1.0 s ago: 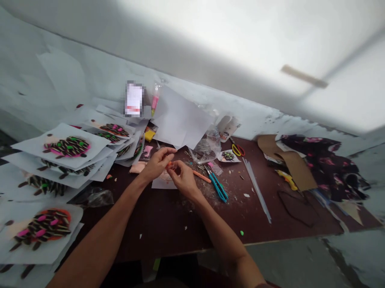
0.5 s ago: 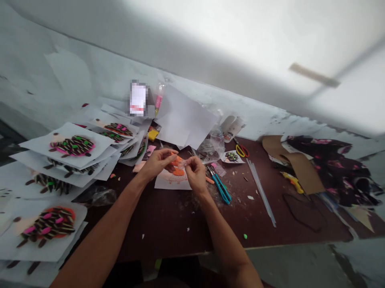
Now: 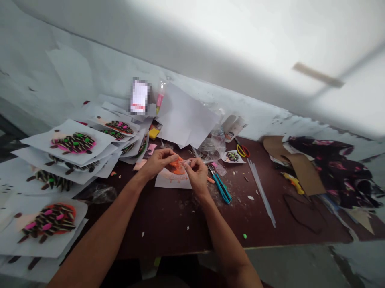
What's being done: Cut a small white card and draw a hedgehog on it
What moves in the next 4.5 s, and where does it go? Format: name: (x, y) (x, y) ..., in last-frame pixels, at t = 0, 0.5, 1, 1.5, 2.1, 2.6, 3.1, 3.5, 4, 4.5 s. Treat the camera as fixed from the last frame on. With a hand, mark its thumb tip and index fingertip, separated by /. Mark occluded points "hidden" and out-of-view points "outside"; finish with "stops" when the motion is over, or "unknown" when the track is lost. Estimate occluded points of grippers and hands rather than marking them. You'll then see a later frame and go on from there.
orange clay in clear wrapper: (179, 162) (178, 158) (176, 159) (180, 162) (180, 167) (181, 166) (178, 161) (159, 156) (160, 161) (158, 161)
left hand: (181, 157)/(176, 160) (179, 162)/(182, 158) (178, 159)/(176, 157) (182, 167)/(181, 165) (181, 165)/(178, 162) (183, 164)/(178, 163) (181, 157)/(176, 157) (167, 146)/(164, 148) (167, 148)/(166, 147) (166, 149)/(165, 146)
right hand: (185, 163)/(192, 168) (181, 164)/(181, 158) (178, 165)/(179, 160) (180, 167)/(180, 162) (178, 169)/(179, 167) (180, 167)/(179, 168) (183, 161)/(182, 165) (195, 157)/(195, 161) (180, 172)/(179, 174) (176, 172)/(178, 175)

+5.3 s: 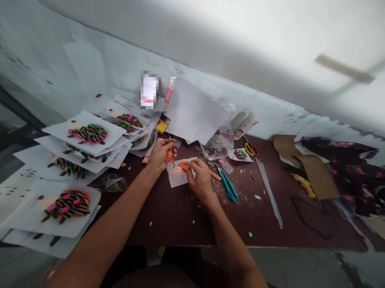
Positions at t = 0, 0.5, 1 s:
left hand: (175, 143)/(174, 141) (174, 144)/(175, 142) (171, 160)/(173, 163)
right hand: (188, 167)/(182, 166) (192, 160)/(188, 164) (195, 166)/(190, 168)

